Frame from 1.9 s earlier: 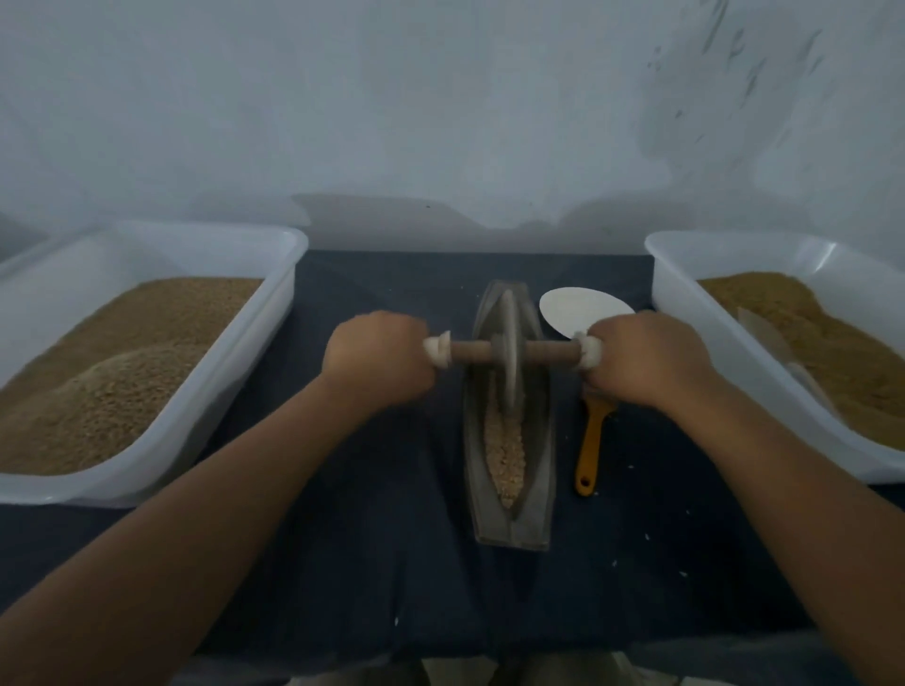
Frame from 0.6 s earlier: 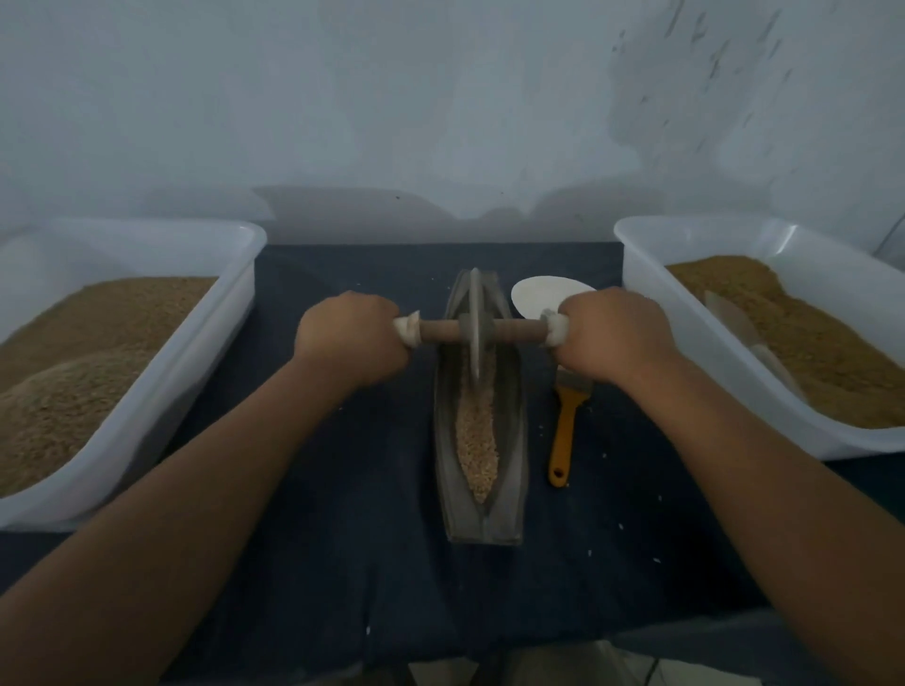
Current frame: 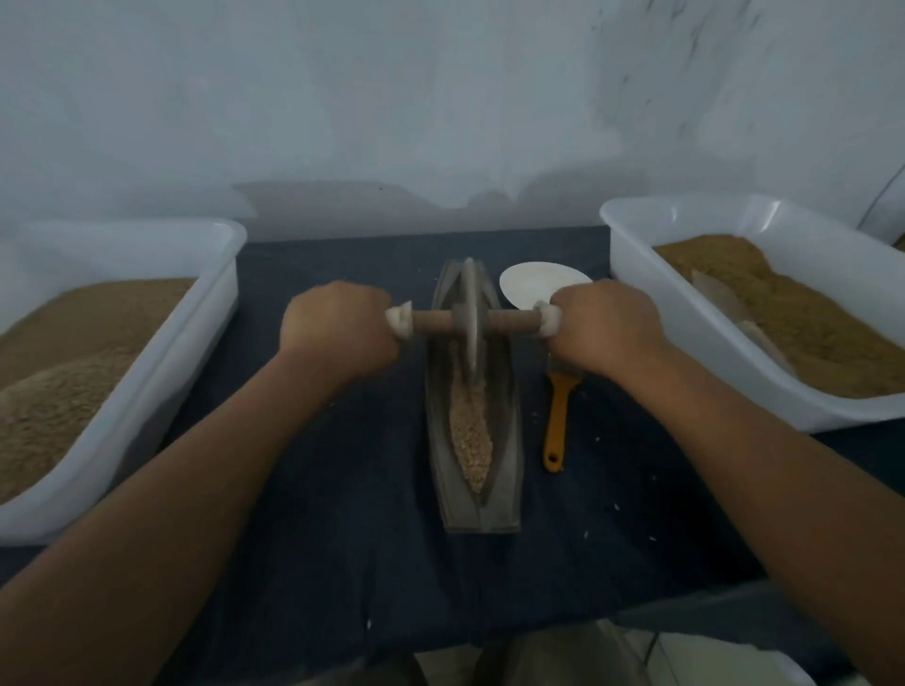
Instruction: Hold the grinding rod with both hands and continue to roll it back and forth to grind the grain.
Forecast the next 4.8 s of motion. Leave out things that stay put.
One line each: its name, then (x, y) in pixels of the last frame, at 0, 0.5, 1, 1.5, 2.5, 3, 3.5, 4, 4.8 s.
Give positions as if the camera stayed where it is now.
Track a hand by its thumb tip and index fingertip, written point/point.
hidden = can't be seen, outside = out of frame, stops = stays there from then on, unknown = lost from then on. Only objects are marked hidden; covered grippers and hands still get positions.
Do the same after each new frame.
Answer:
metal grinding wheel with wooden rod: (471, 321) (473, 354) (483, 388) (476, 374) (477, 312) (466, 317) (474, 337) (475, 380) (462, 312)
left hand: (392, 326)/(368, 336) (385, 371)/(356, 378) (376, 402)/(342, 398) (379, 392)/(348, 395) (402, 319)/(375, 325) (395, 329)/(368, 345) (387, 345)/(361, 356) (374, 399)/(345, 403) (391, 319)/(370, 330)
right hand: (545, 324)/(566, 334) (544, 351)/(570, 362) (564, 399)/(581, 408) (556, 375)/(589, 388) (542, 319)/(565, 334) (544, 314)/(567, 327) (544, 330)/(562, 343) (555, 376)/(586, 389) (548, 311)/(565, 319)

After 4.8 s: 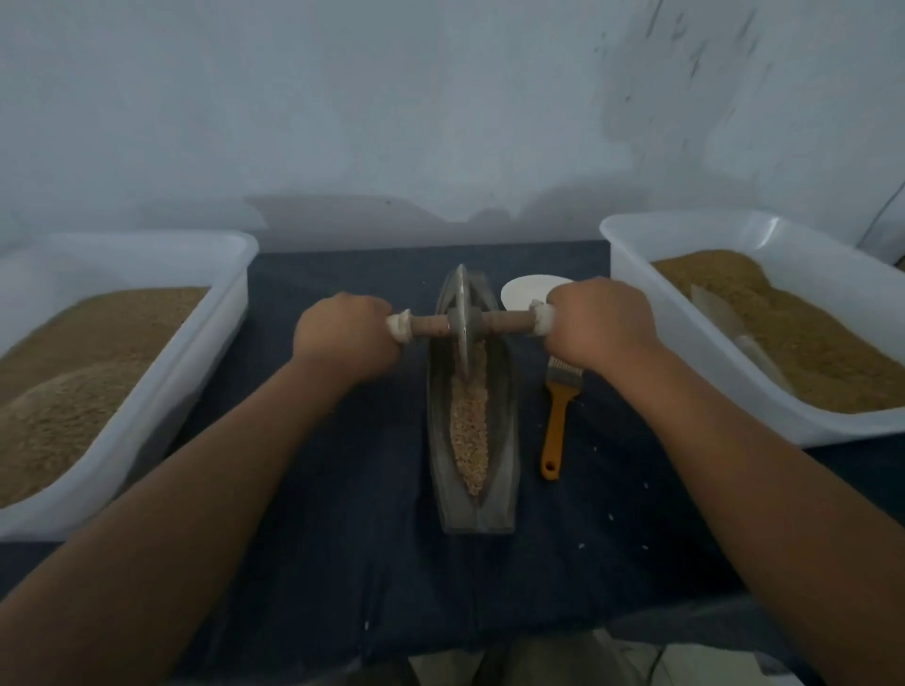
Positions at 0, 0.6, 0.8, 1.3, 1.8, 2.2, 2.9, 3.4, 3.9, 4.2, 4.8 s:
metal grinding wheel with wooden rod: (464, 324) (473, 324) (473, 352) (482, 322) (478, 325) (469, 393) (472, 370) (479, 395) (472, 368) (471, 347) (474, 341)
left hand: (394, 330)/(374, 341) (406, 330)/(376, 340) (392, 363)/(366, 372) (422, 324)/(384, 326) (409, 327)/(376, 339) (374, 413)/(342, 417) (383, 381)/(354, 389) (377, 408)/(345, 408) (381, 385)/(357, 391) (388, 358)/(367, 366) (394, 348)/(370, 355)
right hand: (548, 324)/(564, 332) (542, 327)/(562, 338) (546, 351)/(567, 366) (545, 336)/(564, 348) (546, 333)/(567, 345) (555, 392)/(578, 400) (545, 369)/(567, 382) (563, 400)/(589, 407) (547, 369)/(570, 379) (542, 343)/(569, 352) (540, 348)/(567, 358)

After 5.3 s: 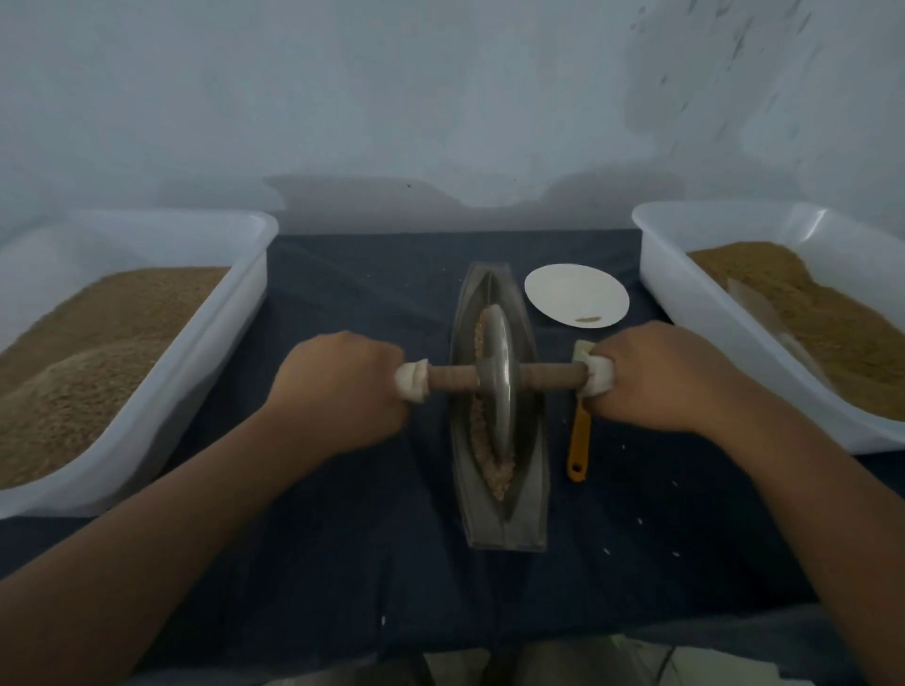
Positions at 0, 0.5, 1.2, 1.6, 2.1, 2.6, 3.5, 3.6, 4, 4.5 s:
metal grinding wheel with wooden rod: (499, 376) (494, 376) (501, 387) (499, 338) (503, 303) (501, 323) (496, 348) (503, 384) (501, 314) (499, 313)
left hand: (402, 389)/(369, 396) (408, 379)/(369, 398) (397, 401)/(366, 401) (412, 347)/(388, 352) (450, 306)/(403, 313) (424, 326)/(393, 337) (411, 361)/(385, 366) (401, 400)/(368, 401) (424, 321)/(400, 329) (421, 318)/(396, 326)
right hand: (579, 393)/(608, 399) (585, 387)/(616, 394) (586, 399)/(620, 408) (580, 346)/(600, 359) (562, 311)/(589, 331) (567, 323)/(596, 341) (573, 355)/(602, 365) (589, 393)/(618, 402) (567, 311)/(591, 329) (565, 308)/(590, 329)

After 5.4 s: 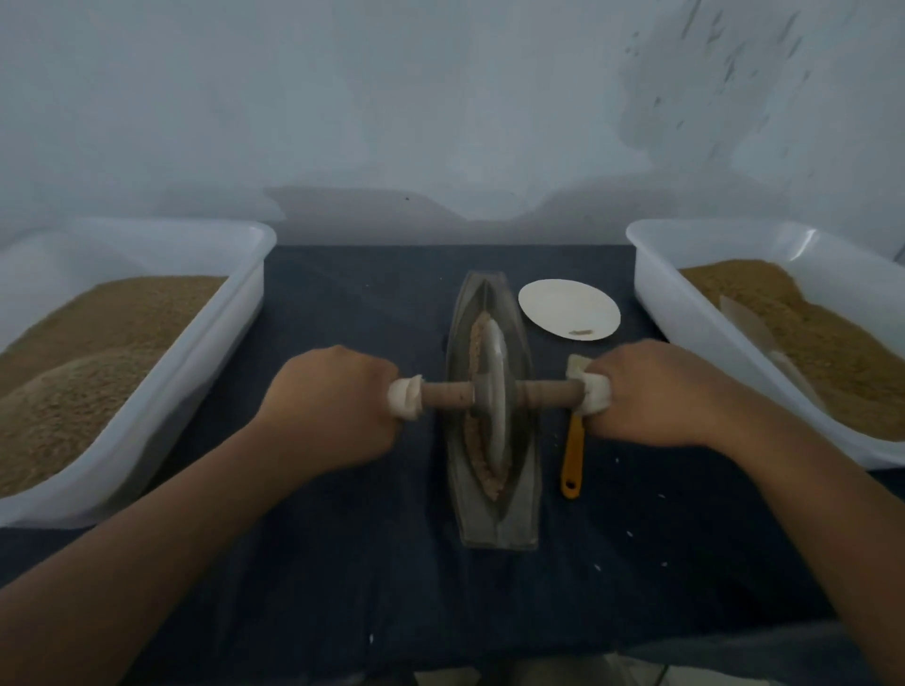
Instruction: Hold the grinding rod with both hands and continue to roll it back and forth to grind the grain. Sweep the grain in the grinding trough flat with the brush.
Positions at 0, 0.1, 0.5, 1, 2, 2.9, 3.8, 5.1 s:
metal grinding wheel with wooden rod: (492, 395) (489, 374) (497, 380) (497, 334) (499, 334) (490, 383) (445, 342) (396, 297)
orange-handled brush: (575, 426) (575, 426) (575, 426) (575, 426) (575, 426) (575, 426) (575, 426) (527, 286)
left hand: (392, 408)/(360, 408) (398, 387)/(370, 395) (400, 386)/(372, 388) (412, 343)/(392, 348) (413, 341)/(387, 346) (396, 404)/(373, 402) (406, 380)/(392, 393) (385, 363)/(370, 380)
right hand: (580, 416)/(607, 416) (564, 380)/(595, 391) (575, 404)/(601, 408) (568, 347)/(592, 358) (565, 347)/(588, 364) (582, 400)/(605, 405) (568, 395)/(601, 399) (534, 261)/(540, 289)

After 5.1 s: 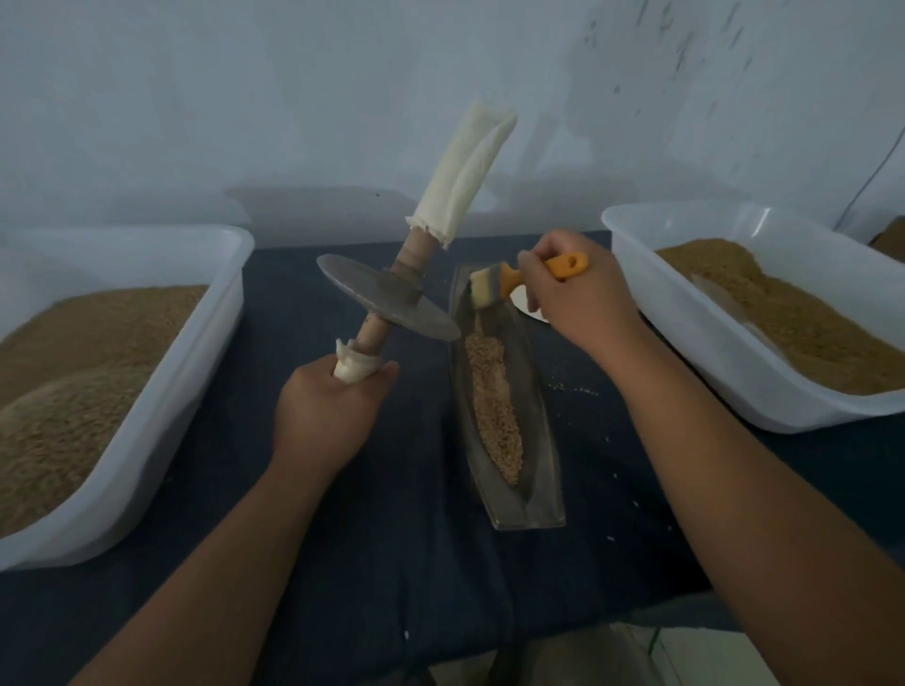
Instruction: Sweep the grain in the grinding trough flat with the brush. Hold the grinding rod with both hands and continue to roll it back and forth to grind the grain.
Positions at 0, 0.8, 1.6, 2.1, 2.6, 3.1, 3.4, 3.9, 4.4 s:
metal grinding wheel with wooden rod: (393, 296) (398, 298) (407, 305) (415, 307) (418, 308) (415, 307) (418, 308) (427, 316) (452, 318)
orange-handled brush: (526, 276) (533, 288) (538, 360) (535, 344) (521, 369) (536, 354) (588, 379) (645, 361) (675, 397)
left hand: (388, 362)/(372, 381) (391, 364)/(373, 386) (393, 366)/(382, 375) (397, 372)/(382, 387) (399, 372)/(386, 395) (399, 373)/(384, 393) (400, 375)/(385, 395) (402, 379)/(388, 392) (405, 357)/(391, 374)
right hand: (527, 252)/(534, 279) (538, 262)/(541, 286) (531, 322)/(544, 352) (526, 297)/(542, 329) (508, 332)/(532, 362) (533, 307)/(548, 341) (588, 322)/(596, 365) (629, 374)/(617, 351) (641, 352)/(629, 285)

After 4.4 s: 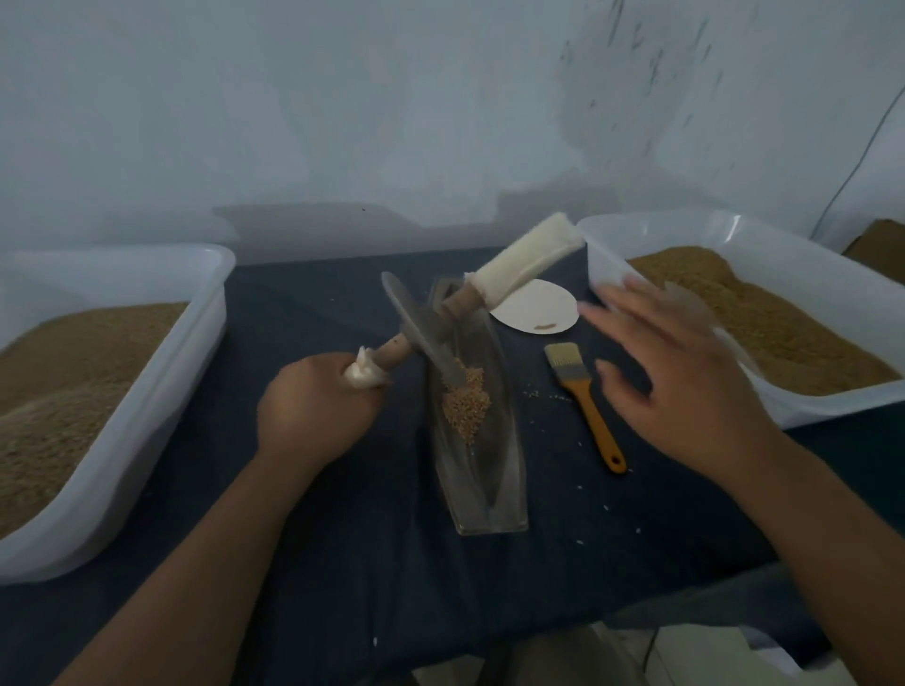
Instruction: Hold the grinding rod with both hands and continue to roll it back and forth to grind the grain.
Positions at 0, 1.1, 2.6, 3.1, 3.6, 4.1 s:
metal grinding wheel with wooden rod: (426, 330) (472, 376) (465, 337) (452, 318) (460, 341) (467, 368)
left hand: (381, 368)/(368, 385) (392, 388)/(366, 391) (397, 343)/(373, 350) (402, 330)/(375, 339) (390, 357)/(367, 363) (387, 383)/(362, 388)
right hand: (604, 359)/(588, 294) (539, 389)/(563, 379) (521, 338)/(548, 343) (515, 320)/(537, 318) (524, 343)/(551, 346) (530, 377)/(557, 375)

